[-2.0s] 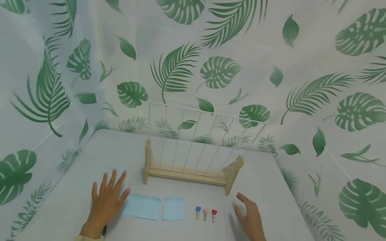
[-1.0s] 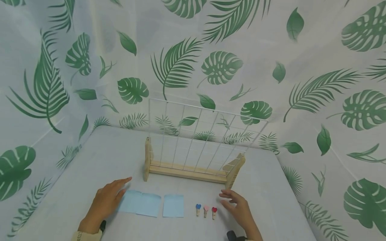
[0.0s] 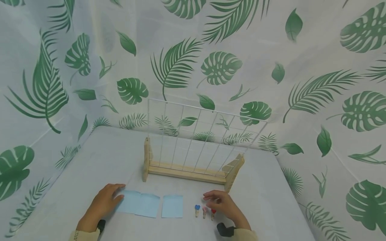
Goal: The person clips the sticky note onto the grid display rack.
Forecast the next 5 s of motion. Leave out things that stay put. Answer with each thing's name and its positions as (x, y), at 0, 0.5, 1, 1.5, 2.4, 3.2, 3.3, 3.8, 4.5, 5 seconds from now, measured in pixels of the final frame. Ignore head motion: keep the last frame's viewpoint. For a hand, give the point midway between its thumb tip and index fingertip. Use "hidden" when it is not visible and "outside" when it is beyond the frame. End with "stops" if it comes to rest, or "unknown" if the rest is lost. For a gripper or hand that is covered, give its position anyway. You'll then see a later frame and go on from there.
light blue sticky note: (128, 202) (128, 202) (128, 202) (126, 201) (122, 197) (127, 188) (129, 187) (134, 183) (141, 177) (148, 175)
blue heart clothespin: (197, 210) (197, 210) (197, 210) (196, 209) (197, 202) (199, 190) (199, 189) (198, 186) (198, 182) (199, 178)
left hand: (131, 190) (132, 192) (130, 192) (127, 191) (125, 183) (129, 177) (130, 176) (136, 172) (142, 165) (148, 162)
right hand: (212, 200) (205, 202) (203, 207) (204, 207) (205, 199) (205, 189) (206, 188) (204, 183) (205, 179) (206, 176)

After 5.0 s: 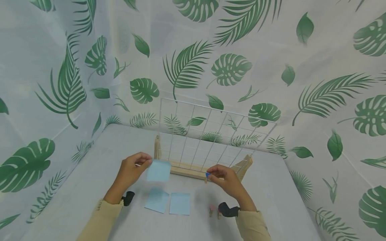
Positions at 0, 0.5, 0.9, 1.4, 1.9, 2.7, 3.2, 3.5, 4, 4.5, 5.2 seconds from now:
light blue sticky note: (159, 171) (162, 167) (166, 163) (170, 157) (172, 152) (173, 144) (173, 141) (174, 139) (175, 135) (176, 133) (179, 127)
blue heart clothespin: (207, 177) (206, 173) (205, 168) (203, 163) (200, 159) (198, 148) (196, 143) (195, 141) (194, 135) (193, 131) (192, 123)
left hand: (158, 159) (162, 155) (166, 152) (170, 146) (171, 141) (171, 133) (171, 129) (171, 128) (172, 124) (175, 121) (178, 116)
right hand: (214, 175) (212, 171) (213, 167) (210, 160) (207, 156) (205, 145) (203, 141) (202, 138) (202, 134) (201, 129) (201, 120)

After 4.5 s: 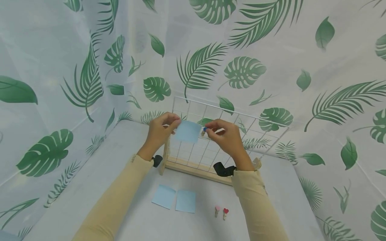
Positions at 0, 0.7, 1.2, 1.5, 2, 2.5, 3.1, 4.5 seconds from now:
light blue sticky note: (188, 132) (191, 127) (192, 125) stops
blue heart clothespin: (204, 131) (203, 123) (202, 116) (198, 115) stops
left hand: (187, 120) (190, 116) (191, 114) (191, 114) (191, 114) (189, 113) (187, 118) (183, 147)
right hand: (213, 129) (213, 121) (212, 114) (207, 112) (205, 111) (209, 114) (208, 124) (222, 154)

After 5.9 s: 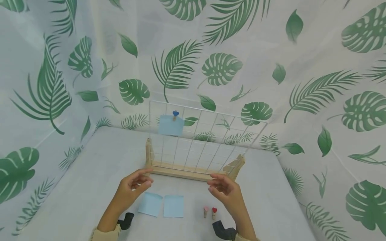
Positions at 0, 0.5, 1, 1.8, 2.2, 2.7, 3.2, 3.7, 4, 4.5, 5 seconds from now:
pink heart clothespin: (206, 212) (206, 212) (206, 212) (206, 212) (206, 212) (206, 212) (206, 210) (206, 211) (208, 209) (208, 207) (209, 203)
left hand: (158, 175) (158, 180) (157, 183) (159, 189) (157, 189) (154, 189) (153, 193) (153, 194) (152, 194) (148, 193) (148, 188)
right hand: (216, 181) (218, 187) (217, 191) (215, 199) (215, 202) (212, 207) (212, 207) (213, 208) (214, 206) (214, 204) (215, 200)

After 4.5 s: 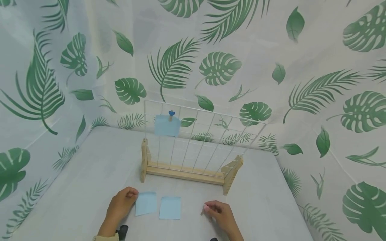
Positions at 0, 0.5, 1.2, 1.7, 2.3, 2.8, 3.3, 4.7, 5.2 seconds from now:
light blue sticky note: (146, 204) (145, 200) (151, 194) (158, 190) (166, 188) (168, 184) (171, 180) (178, 173) (179, 172)
pink heart clothespin: (205, 209) (206, 204) (209, 196) (211, 190) (212, 185) (213, 183) (213, 181) (216, 172) (215, 169)
left hand: (145, 194) (144, 189) (149, 184) (157, 179) (165, 176) (169, 171) (171, 167) (177, 160) (179, 159)
right hand: (211, 206) (213, 201) (215, 194) (217, 187) (217, 182) (218, 179) (219, 177) (222, 170) (220, 167)

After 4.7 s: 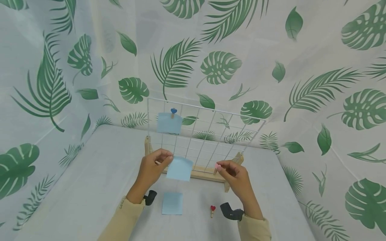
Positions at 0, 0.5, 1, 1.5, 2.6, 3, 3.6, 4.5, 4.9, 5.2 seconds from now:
light blue sticky note: (180, 169) (181, 168) (184, 166) (186, 162) (192, 155) (195, 150) (198, 145) (199, 138) (200, 137) (201, 135)
pink heart clothespin: (217, 168) (216, 165) (214, 164) (213, 160) (214, 156) (215, 154) (217, 151) (218, 142) (217, 139) (216, 135)
left hand: (179, 157) (181, 156) (183, 154) (185, 150) (192, 144) (194, 139) (196, 134) (197, 127) (199, 125) (199, 125)
right hand: (222, 166) (221, 163) (219, 161) (219, 158) (220, 154) (221, 151) (224, 147) (225, 140) (225, 136) (225, 134)

